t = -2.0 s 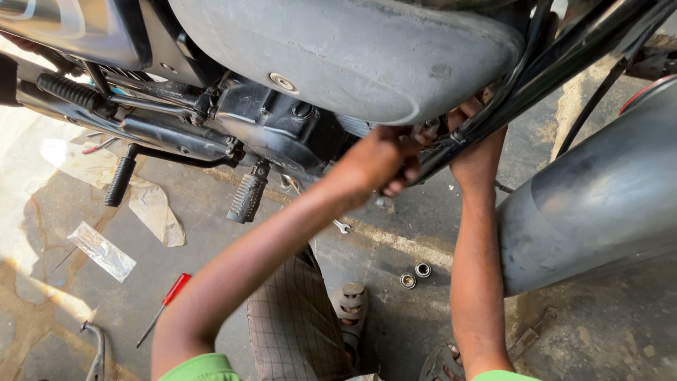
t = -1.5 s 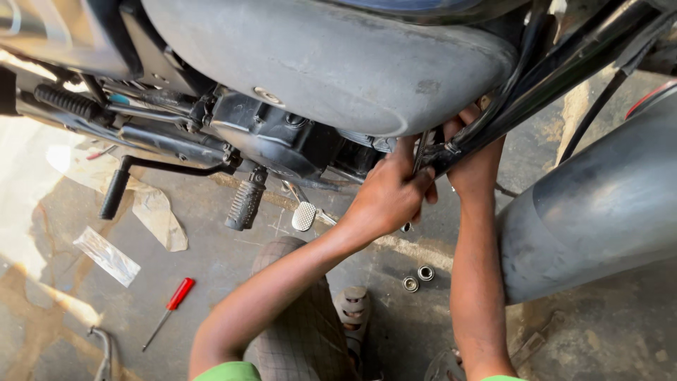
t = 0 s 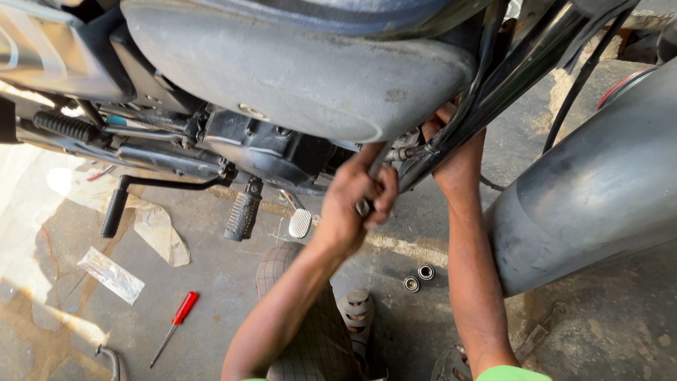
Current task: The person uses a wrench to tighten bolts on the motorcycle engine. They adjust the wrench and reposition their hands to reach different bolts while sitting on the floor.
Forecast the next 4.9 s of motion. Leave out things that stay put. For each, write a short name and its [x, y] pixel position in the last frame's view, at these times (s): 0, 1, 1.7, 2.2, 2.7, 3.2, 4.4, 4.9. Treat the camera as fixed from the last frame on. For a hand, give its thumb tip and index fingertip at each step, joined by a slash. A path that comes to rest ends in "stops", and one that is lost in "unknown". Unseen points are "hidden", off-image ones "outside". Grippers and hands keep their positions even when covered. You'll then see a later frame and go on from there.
silver ring wrench: [371, 178] [364, 169] [400, 173] [404, 170] [404, 171] [404, 171] [400, 169] [352, 160]
left hand: [376, 190]/[393, 127] [362, 169]/[393, 140] [395, 190]/[401, 143] [402, 189]/[406, 140] [401, 189]/[404, 143] [401, 189]/[403, 141] [397, 184]/[399, 144] [357, 162]/[382, 135]
right hand: [425, 119]/[422, 108] [421, 117]/[422, 108] [469, 98]/[472, 92] [457, 103]/[474, 94] [455, 105]/[474, 95] [451, 103]/[471, 87] [448, 102]/[465, 92] [444, 99]/[457, 87]

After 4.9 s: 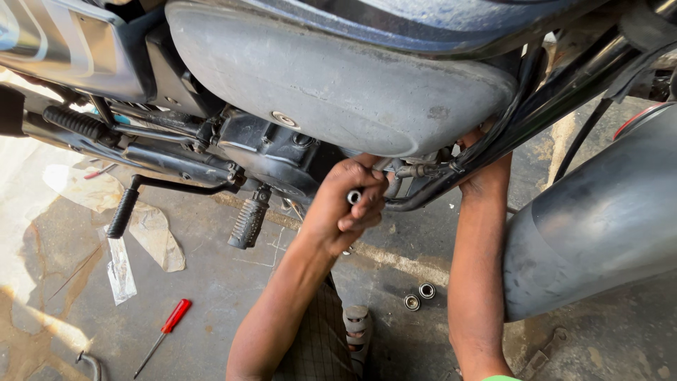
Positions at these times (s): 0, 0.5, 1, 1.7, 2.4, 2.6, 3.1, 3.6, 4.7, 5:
silver ring wrench: [370, 175] [427, 191] [411, 189] [373, 184] [381, 199] [370, 203] [355, 202] [364, 203] [374, 203] [374, 205]
left hand: [376, 177]/[401, 152] [427, 209]/[426, 160] [407, 206]/[416, 168] [379, 181]/[401, 164] [373, 214]/[412, 171] [361, 220]/[396, 180] [351, 213]/[383, 171] [358, 214]/[392, 174] [366, 220]/[400, 175] [364, 224]/[398, 179]

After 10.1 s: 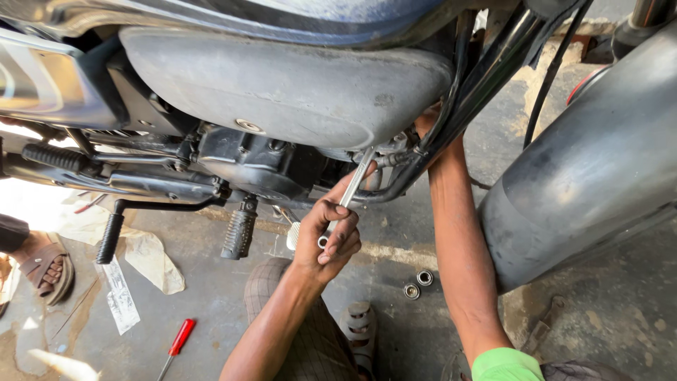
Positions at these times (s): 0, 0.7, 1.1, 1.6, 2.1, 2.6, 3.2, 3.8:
silver ring wrench: [348, 195] [369, 186] [388, 173] [387, 177] [398, 170] [402, 173] [386, 176] [350, 173]
left hand: [340, 213]/[370, 167] [366, 203]/[385, 157] [384, 190]/[395, 144] [384, 193]/[393, 150] [394, 187]/[393, 146] [398, 182]/[397, 154] [380, 187]/[400, 176] [352, 200]/[353, 147]

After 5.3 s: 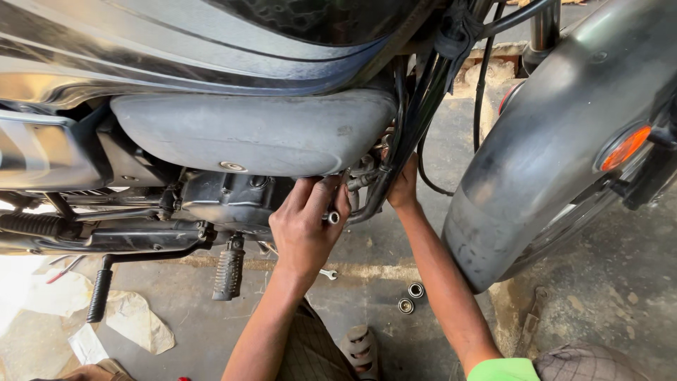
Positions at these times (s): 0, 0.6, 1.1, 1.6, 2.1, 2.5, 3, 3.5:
silver ring wrench: [336, 201] [327, 200] [366, 200] [373, 191] [369, 194] [363, 212] [345, 211] [297, 246]
left hand: [340, 190]/[332, 182] [334, 177]/[330, 194] [373, 202]/[360, 214] [376, 201]/[358, 176] [368, 204]/[357, 179] [366, 205]/[356, 172] [382, 242]/[349, 236] [283, 266]/[276, 280]
right hand: [386, 150]/[382, 155] [387, 150]/[379, 149] [388, 150]/[379, 138] [391, 151]/[384, 139] [391, 156]/[386, 146] [388, 154]/[386, 136] [370, 251]/[369, 258] [392, 272]/[396, 275]

